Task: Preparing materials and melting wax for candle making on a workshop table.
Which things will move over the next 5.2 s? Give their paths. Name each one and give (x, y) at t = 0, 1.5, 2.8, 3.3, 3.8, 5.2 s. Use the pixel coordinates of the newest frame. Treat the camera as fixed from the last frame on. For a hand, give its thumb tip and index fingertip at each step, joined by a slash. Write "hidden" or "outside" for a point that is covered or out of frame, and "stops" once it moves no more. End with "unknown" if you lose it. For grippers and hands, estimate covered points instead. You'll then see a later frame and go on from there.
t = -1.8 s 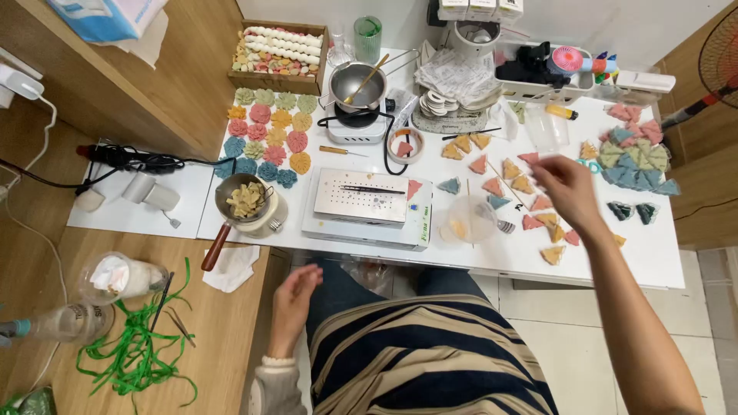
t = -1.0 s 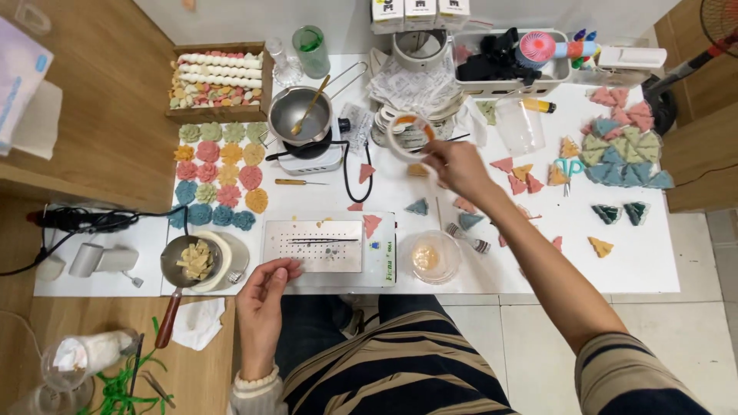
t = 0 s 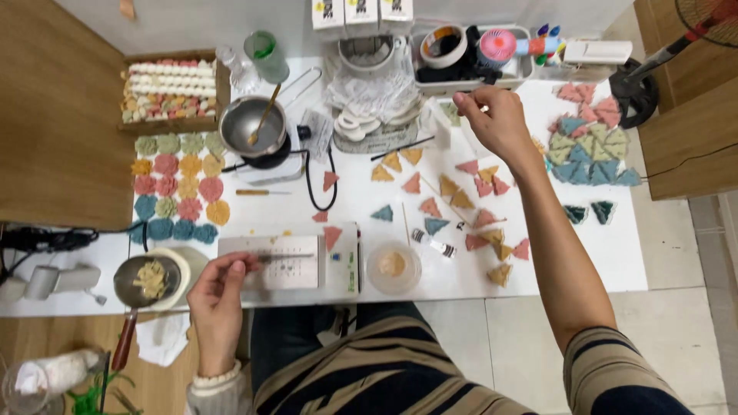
clear plastic cup: (393, 267) (356, 178) (346, 206) stops
small saucepan with wooden handle: (146, 280) (146, 280) (161, 295) (153, 296) (156, 292) (166, 287)
metal spoon: hidden hidden hidden (144, 304) (165, 294) (176, 288)
left hand: (241, 264)/(247, 258) (144, 379)/(146, 377) (150, 352)/(122, 348) (141, 354)/(144, 343) (147, 353)/(149, 341) (153, 343)/(152, 331)
right hand: (454, 99)/(465, 108) (365, 189)/(363, 133) (185, 290)/(221, 272) (166, 306)/(159, 300) (186, 297)/(181, 288) (203, 291)/(194, 288)

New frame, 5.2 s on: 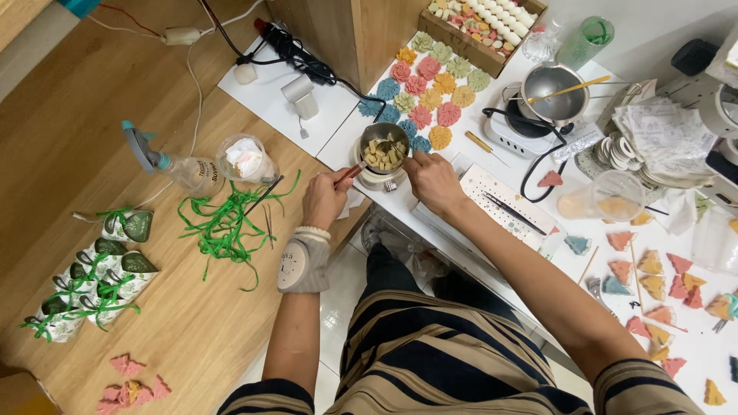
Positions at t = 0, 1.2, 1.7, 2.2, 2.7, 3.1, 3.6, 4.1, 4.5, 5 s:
metal spoon: (398, 154) (397, 143) (392, 142) (394, 139) (397, 148) (393, 134) (397, 146) (389, 140) (390, 138) (396, 141)
right hand: (414, 172)/(408, 165) (416, 146)/(414, 156) (397, 151)/(404, 153) (408, 143)/(408, 141) (412, 128)/(409, 142) (419, 126)/(419, 141) (413, 153)/(413, 150) (397, 136)/(405, 145) (418, 125)/(413, 140) (411, 146)/(412, 145)

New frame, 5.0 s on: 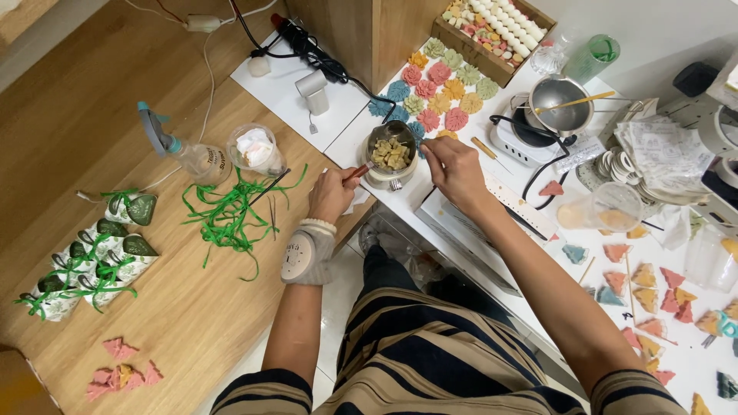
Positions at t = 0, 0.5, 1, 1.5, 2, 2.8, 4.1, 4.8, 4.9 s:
right hand: (425, 147)/(425, 147) (416, 131)/(414, 148) (426, 139)/(427, 150) (408, 157)/(411, 151) (430, 133)/(422, 148) (410, 158)/(413, 156) (405, 154)/(413, 157) (426, 137)/(424, 155) (423, 142)/(424, 156)

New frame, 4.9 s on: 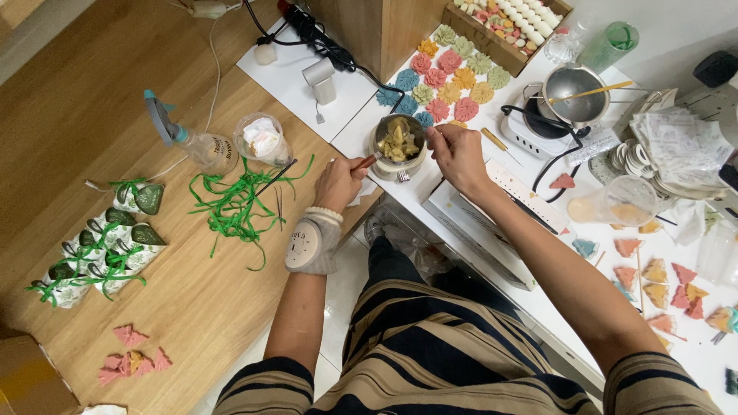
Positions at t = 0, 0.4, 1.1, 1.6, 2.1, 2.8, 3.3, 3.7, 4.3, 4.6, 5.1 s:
metal spoon: (415, 130) (411, 132) (416, 140) (415, 136) (406, 142) (416, 133) (410, 134) (423, 142) (416, 124) (413, 133) (419, 148)
right hand: (432, 129)/(432, 144) (423, 141)/(428, 143) (435, 125)/(427, 136) (430, 144)/(432, 146) (423, 124)/(423, 139) (440, 127)/(439, 143) (419, 152)/(423, 152) (443, 127)/(434, 142) (434, 134)/(441, 146) (419, 147)/(432, 150) (434, 131)/(428, 145)

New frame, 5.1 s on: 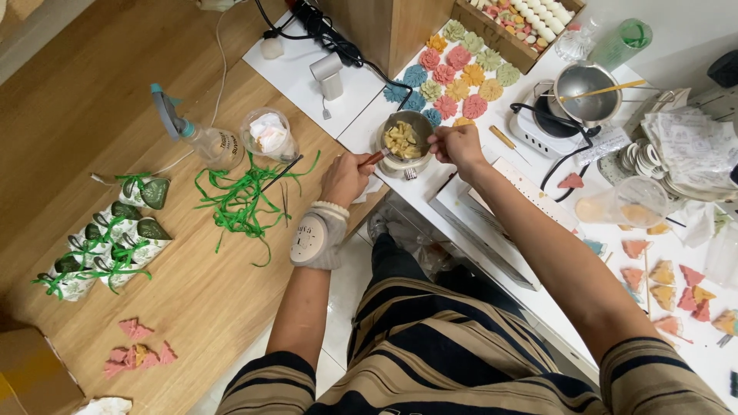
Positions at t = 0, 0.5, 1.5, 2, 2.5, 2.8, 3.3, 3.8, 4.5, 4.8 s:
metal spoon: (423, 144) (425, 126) (405, 131) (418, 124) (421, 130) (408, 133) (422, 126) (418, 119) (417, 145) (424, 140)
right hand: (439, 127)/(432, 141) (444, 119)/(438, 140) (411, 124)/(411, 133) (438, 116)/(434, 138) (428, 143)/(436, 146) (409, 133)/(419, 143) (443, 115)/(435, 131) (433, 125)/(437, 137) (427, 149)/(434, 155) (445, 156)/(447, 161)

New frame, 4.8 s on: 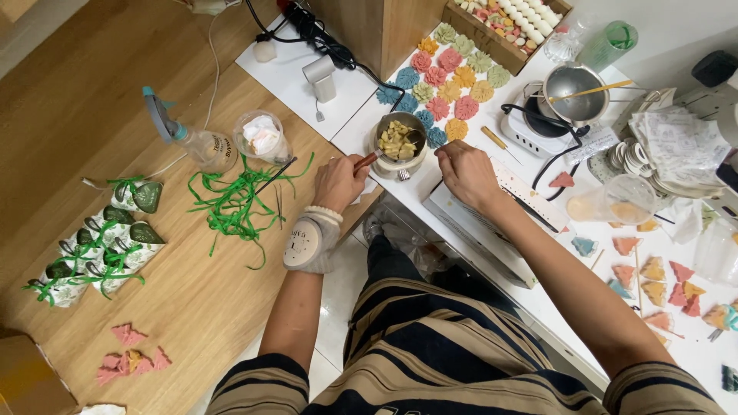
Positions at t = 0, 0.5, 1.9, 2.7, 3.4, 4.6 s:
metal spoon: (419, 139) (422, 136) (404, 140) (412, 134) (411, 125) (416, 133)
right hand: (440, 155)/(442, 160) (444, 135)/(446, 144) (422, 162)/(407, 143) (437, 152)/(433, 138) (425, 145)/(422, 128) (438, 152)/(432, 136)

